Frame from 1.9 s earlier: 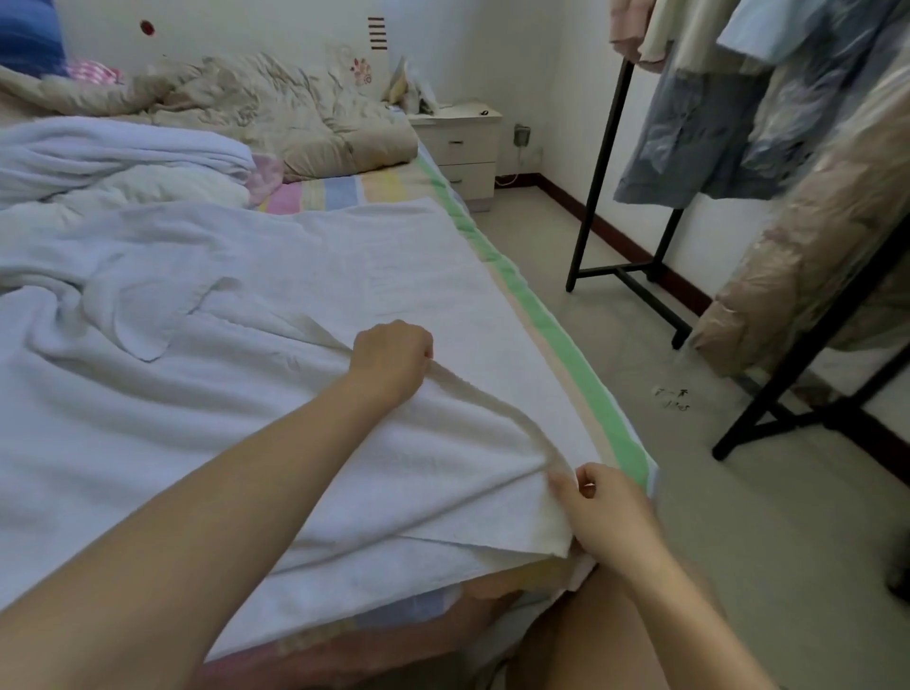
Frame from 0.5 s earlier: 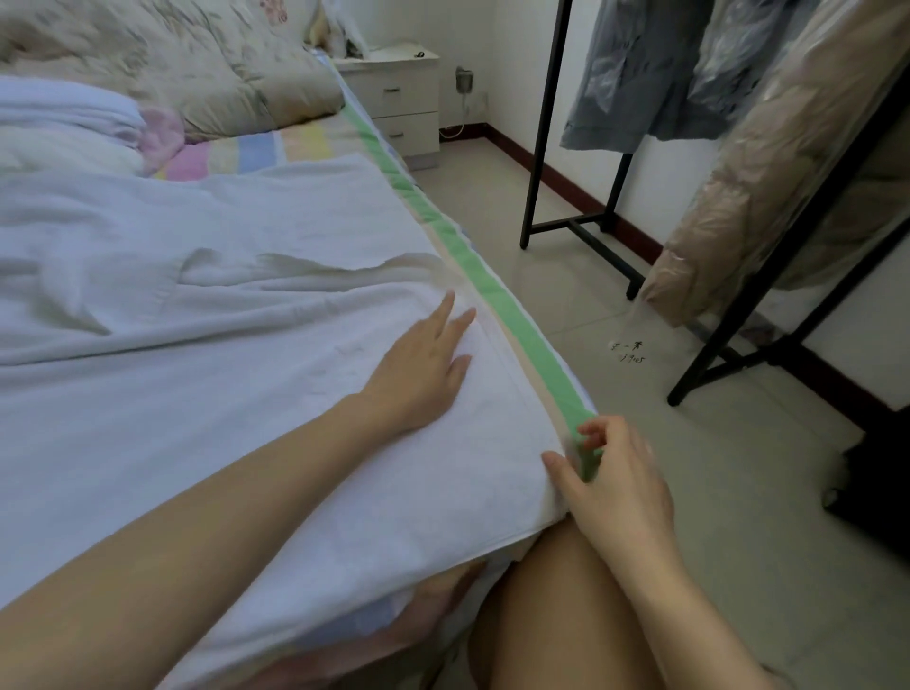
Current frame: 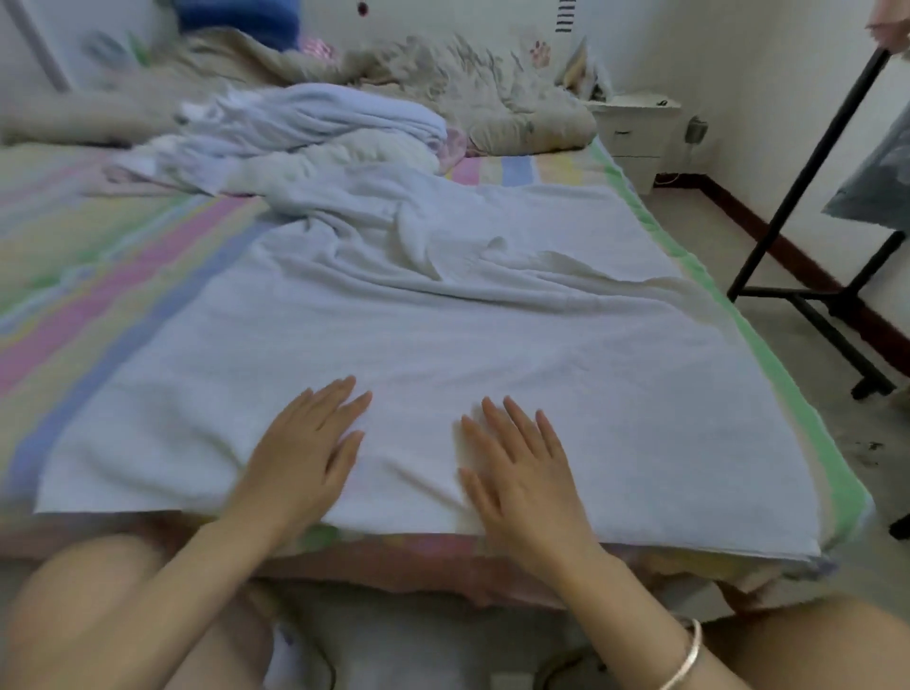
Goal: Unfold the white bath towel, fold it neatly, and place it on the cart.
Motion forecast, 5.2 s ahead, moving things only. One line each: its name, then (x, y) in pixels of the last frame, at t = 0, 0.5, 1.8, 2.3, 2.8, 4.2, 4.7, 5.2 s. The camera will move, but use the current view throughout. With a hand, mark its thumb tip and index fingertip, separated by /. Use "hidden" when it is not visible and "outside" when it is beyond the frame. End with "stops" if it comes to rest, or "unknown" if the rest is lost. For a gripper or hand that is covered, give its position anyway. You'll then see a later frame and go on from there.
white bath towel: (455, 341) (409, 345) (443, 324) (460, 288) (466, 241) (495, 249) (502, 247) (505, 253)
left hand: (360, 430)/(368, 403) (109, 524)/(131, 445) (418, 310)/(439, 305) (475, 263)/(467, 250) (559, 169)/(545, 148) (482, 213)/(493, 203) (511, 196)/(486, 197) (505, 175)/(503, 179)
right hand: (467, 465)/(467, 420) (240, 513)/(244, 441) (556, 370)/(557, 345) (507, 257)/(519, 252) (623, 222)/(630, 231) (593, 178)/(605, 191) (601, 169)/(606, 191) (612, 179)/(617, 185)

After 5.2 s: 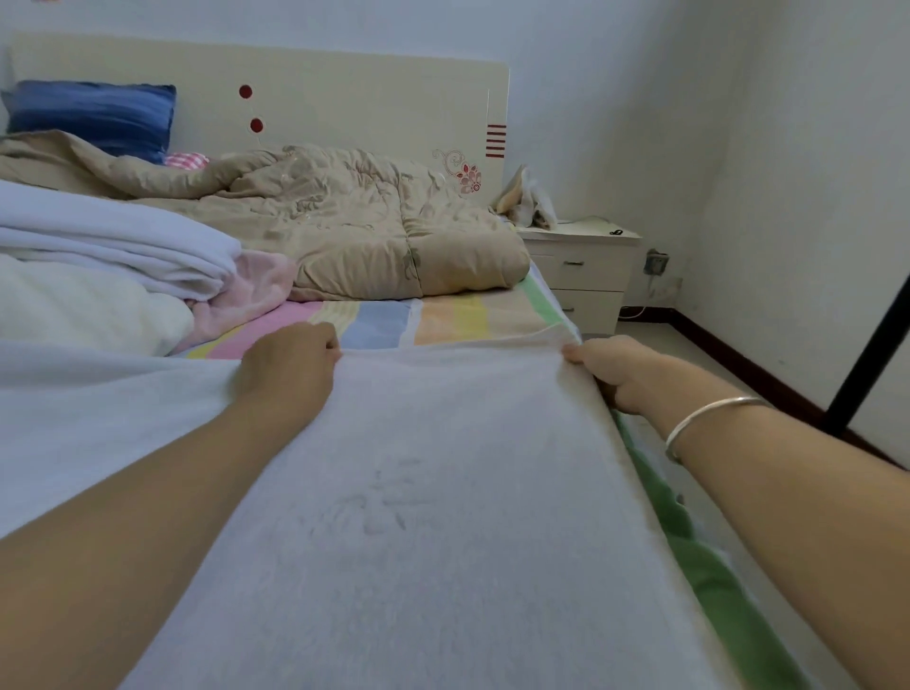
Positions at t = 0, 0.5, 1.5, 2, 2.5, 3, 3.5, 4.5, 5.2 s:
white bath towel: (313, 534) (312, 555) hidden hidden hidden outside outside outside outside
left hand: (326, 344)/(326, 352) (329, 370)/(350, 365) unknown
right hand: (557, 355)/(569, 362) (561, 370)/(579, 338) unknown

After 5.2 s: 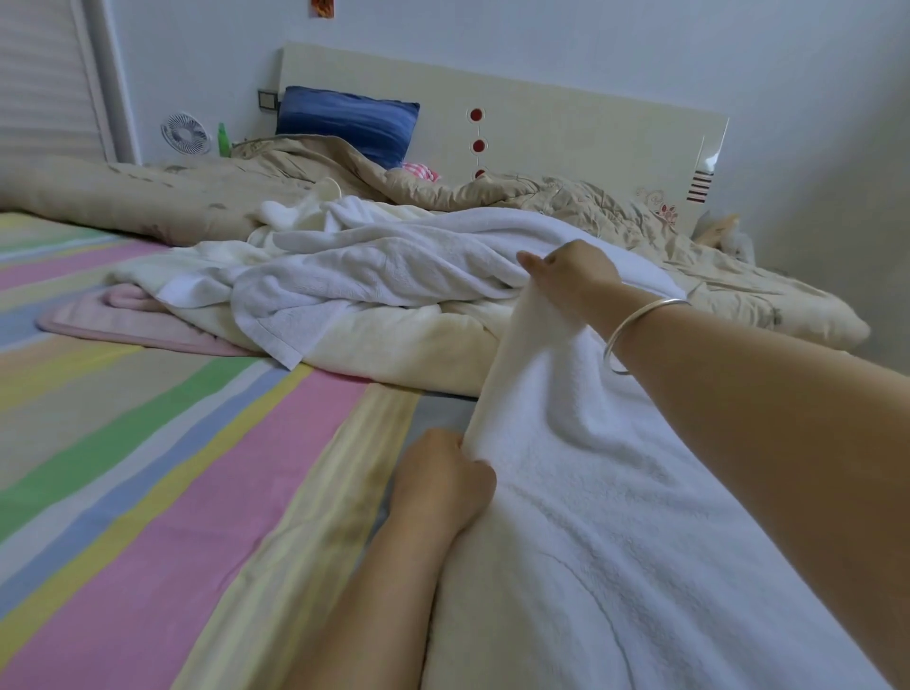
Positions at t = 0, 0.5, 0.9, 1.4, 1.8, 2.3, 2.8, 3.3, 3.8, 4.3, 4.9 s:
white bath towel: (668, 548) (647, 544) (652, 546) (692, 556) (692, 558) (691, 571) (678, 570) (751, 619) outside outside hidden
left hand: (474, 454)/(472, 465) (475, 460)/(478, 467) (471, 460)/(470, 469) (474, 463)/(464, 477) (472, 460)/(465, 470) (473, 458)/(475, 461) (473, 461)/(472, 466) (481, 445)/(461, 475) outside outside outside
right hand: (521, 250)/(548, 287) (511, 275)/(524, 293) (496, 268)/(507, 286) (639, 346)/(645, 369) (600, 390)/(597, 382) (589, 378)/(608, 390) (610, 327)/(612, 331) (642, 390)/(663, 376) outside outside outside

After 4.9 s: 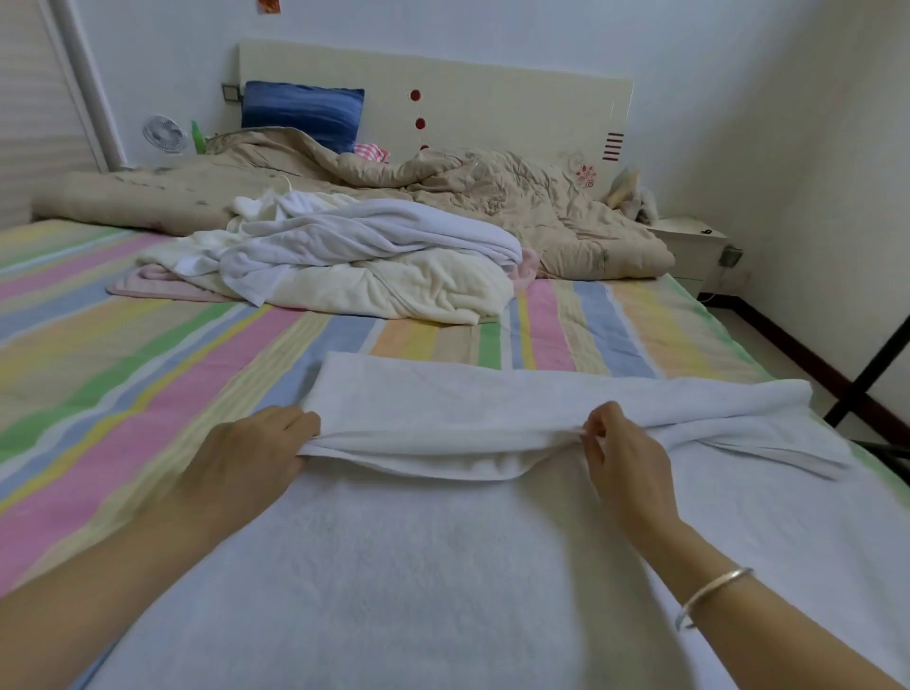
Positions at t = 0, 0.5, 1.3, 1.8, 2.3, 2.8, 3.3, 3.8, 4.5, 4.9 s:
white bath towel: (526, 519) (527, 524) (534, 519) (528, 575) (521, 624) (535, 636) (557, 596) (588, 553) (670, 612) (648, 615)
left hand: (291, 456)/(303, 442) (275, 484)/(284, 458) (286, 480)/(283, 464) (258, 483)/(274, 475) (231, 507)/(259, 502) (221, 537)/(271, 518) (744, 586)/(747, 556) (721, 538)/(727, 487) (660, 620)/(716, 591) (712, 583)/(718, 573)
right hand: (596, 435)/(596, 433) (629, 462)/(628, 443) (631, 434)/(619, 426) (667, 520)/(643, 496) (677, 580)/(652, 554) (674, 609)/(641, 578) (902, 590)/(882, 549) (820, 453)/(813, 459) outside outside

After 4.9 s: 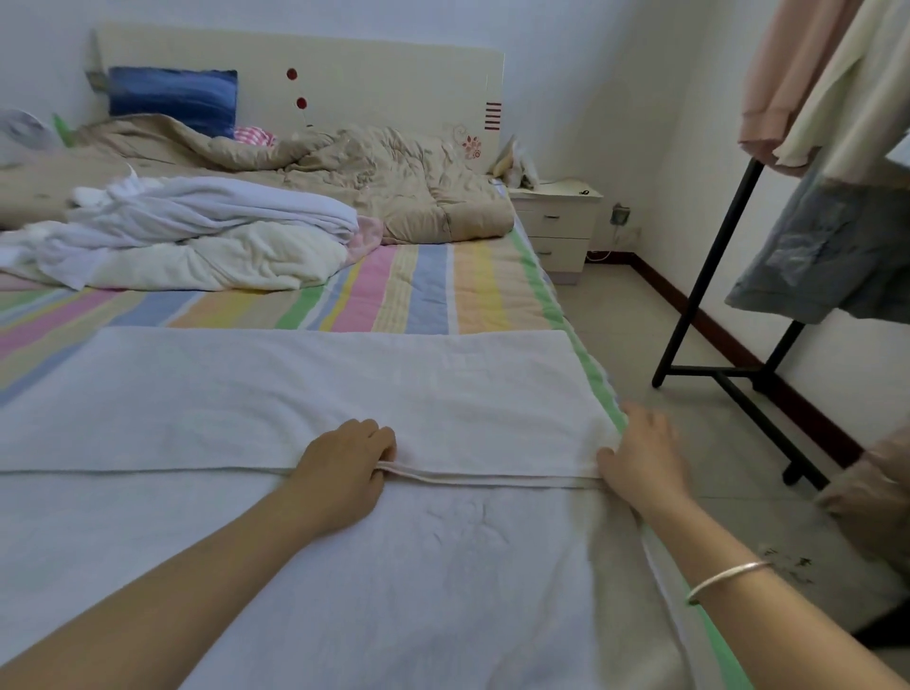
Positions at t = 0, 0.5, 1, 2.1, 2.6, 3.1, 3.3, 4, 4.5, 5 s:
white bath towel: (327, 491) (276, 521) (225, 581) (295, 419) (314, 419) (307, 405) (306, 406) (303, 411) (315, 407) (354, 407)
left hand: (382, 461)/(390, 453) (272, 579)/(309, 501) outside (171, 318)/(204, 309) (229, 348)/(246, 328) (45, 333)/(55, 307) (92, 354)/(64, 343) (114, 369)/(112, 331) (408, 370)/(415, 344) (472, 364)/(465, 330)
right hand: (607, 448)/(625, 410) (434, 479)/(448, 438) outside (426, 323)/(443, 331) (426, 361)/(431, 355) (253, 371)/(255, 362) (243, 365)/(249, 344) (281, 361)/(280, 349) (479, 388)/(488, 366) (533, 359)/(548, 319)

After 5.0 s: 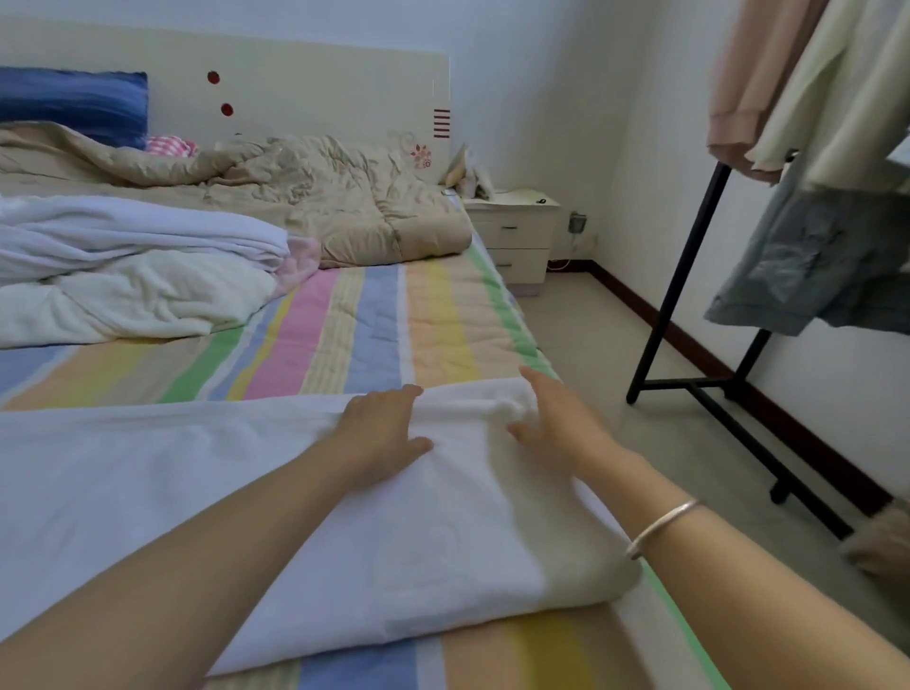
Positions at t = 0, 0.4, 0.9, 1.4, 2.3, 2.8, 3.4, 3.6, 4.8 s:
white bath towel: (270, 512) (273, 519) (264, 519) (182, 526) (78, 538) (67, 540) (89, 544) (69, 551) (57, 561)
left hand: (432, 433)/(420, 385) (406, 402)/(394, 400) (435, 441)/(430, 406) (352, 438)/(362, 423) (167, 461)/(185, 493) (191, 485)/(147, 410) (195, 494)/(206, 449) (190, 492)/(199, 444) outside
right hand: (509, 421)/(523, 365) (529, 411)/(552, 417) (556, 428)/(582, 453) (532, 445)/(546, 420) (306, 468)/(347, 421) (267, 467)/(320, 420) (239, 443)/(271, 393) (198, 481)/(240, 427) (119, 568)/(165, 516)

